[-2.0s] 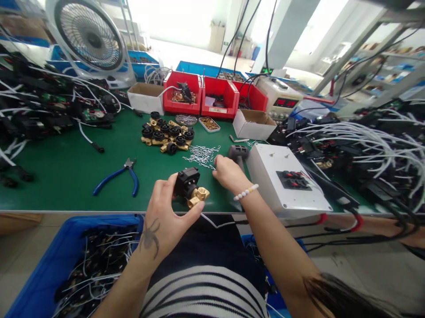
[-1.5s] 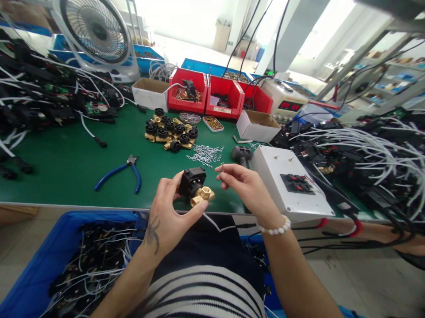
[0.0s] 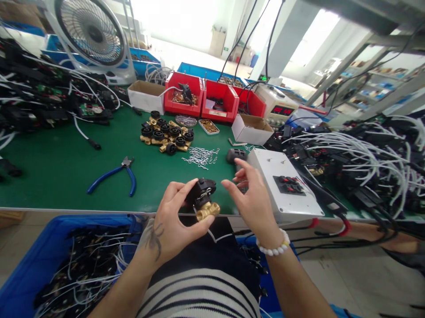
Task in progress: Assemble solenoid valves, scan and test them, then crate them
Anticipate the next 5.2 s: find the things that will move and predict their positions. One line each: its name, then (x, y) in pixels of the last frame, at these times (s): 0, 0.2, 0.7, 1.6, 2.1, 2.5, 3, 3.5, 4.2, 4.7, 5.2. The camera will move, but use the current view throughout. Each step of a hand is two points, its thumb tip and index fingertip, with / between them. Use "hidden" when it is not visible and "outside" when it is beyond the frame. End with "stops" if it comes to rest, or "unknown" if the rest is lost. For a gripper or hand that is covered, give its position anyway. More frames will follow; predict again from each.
dark gray mallet: (237, 161) (236, 167) (277, 164) (340, 149) (238, 192) (236, 198) (291, 170) (236, 197) (231, 200) (283, 182) (236, 193)
right hand: (221, 183)/(228, 166) (237, 186)/(240, 170) (285, 193)/(267, 204) (320, 191)/(296, 220) (268, 206)/(276, 234) (258, 213)/(274, 239) (288, 197)/(290, 229) (263, 210)/(276, 236) (252, 216)/(272, 238) (273, 205)/(285, 233) (254, 210)/(272, 232)

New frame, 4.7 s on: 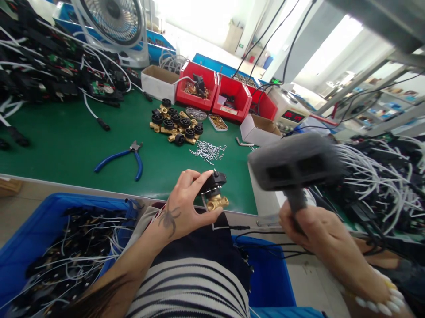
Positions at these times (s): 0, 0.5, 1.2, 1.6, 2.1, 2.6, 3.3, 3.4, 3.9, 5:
black actuator with brass valve body: (213, 190) (211, 195) (206, 197) (208, 196) (212, 196) (209, 196) (234, 201) (239, 206) (247, 204) (247, 220)
dark gray mallet: (295, 184) (245, 190) (236, 199) (237, 198) (249, 191) (237, 196) (252, 172) stops
left hand: (217, 203)/(213, 172) (217, 202)/(214, 172) (218, 202)/(215, 172) (218, 202)/(215, 172) (218, 203)/(216, 174) (218, 202)/(216, 172) (239, 222)/(235, 191) (249, 233)/(241, 199) (233, 207)/(240, 196) (237, 193)/(237, 193)
right hand: (283, 204)/(288, 234) (262, 207)/(274, 231) (250, 211)/(270, 230) (253, 211)/(271, 231) (257, 209)/(276, 230) (253, 211)/(272, 232) (248, 198)/(244, 174) (250, 205)/(243, 175) (255, 206)/(252, 181) (272, 154)/(272, 158)

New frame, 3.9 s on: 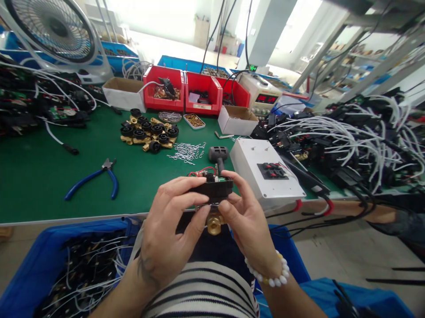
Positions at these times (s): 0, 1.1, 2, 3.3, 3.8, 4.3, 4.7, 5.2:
black actuator with brass valve body: (214, 200) (216, 216) (203, 211) (202, 208) (202, 206) (177, 212) (166, 218) (215, 214)
left hand: (200, 206)/(201, 194) (196, 192)/(207, 190) (192, 195)/(209, 197) (184, 193)/(205, 190) (184, 193)/(207, 193) (191, 201)/(202, 194) (184, 197)/(198, 196) (212, 202)/(203, 186)
right hand: (219, 200)/(221, 174) (248, 141)/(248, 145) (247, 135)/(253, 147) (246, 134)/(253, 148) (248, 135)/(253, 147) (250, 137)/(253, 146) (251, 129)/(252, 146) (249, 132)/(250, 147)

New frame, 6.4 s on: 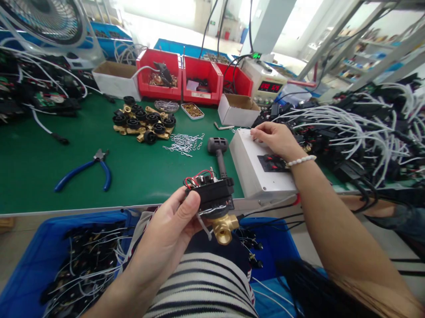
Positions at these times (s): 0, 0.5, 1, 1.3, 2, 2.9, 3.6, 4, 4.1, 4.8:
black actuator with brass valve body: (214, 204) (211, 203) (211, 201) (209, 201) (206, 204) (209, 201) (203, 194) (196, 193) (197, 193) (195, 197)
left hand: (200, 186)/(210, 187) (196, 185)/(208, 180) (196, 185)/(205, 177) (189, 186)/(211, 184) (185, 190)/(213, 188) (189, 185)/(214, 186) (192, 184)/(191, 169) (192, 185)/(189, 171) (189, 181)/(192, 172) (175, 178)/(191, 175)
right hand: (250, 132)/(251, 137) (249, 132)/(251, 137) (248, 132)/(251, 137) (247, 134)/(251, 137) (248, 134)/(249, 136) (249, 131)/(250, 137) (264, 133)/(263, 130) (224, 247)/(214, 230) (223, 237)/(213, 220) (222, 230)/(214, 225)

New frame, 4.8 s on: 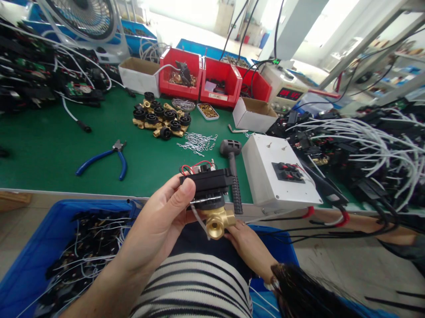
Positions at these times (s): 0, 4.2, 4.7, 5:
white test lead with black connector: (243, 223) (252, 219) stops

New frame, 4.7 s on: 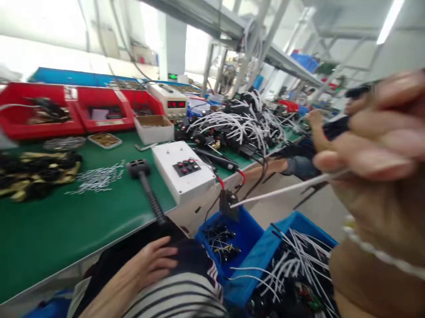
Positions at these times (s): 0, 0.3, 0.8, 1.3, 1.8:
black actuator with white cable: hidden (177, 276) (12, 237) outside outside
white test lead with black connector: (198, 209) (198, 209) (198, 208) (198, 207) (181, 223)

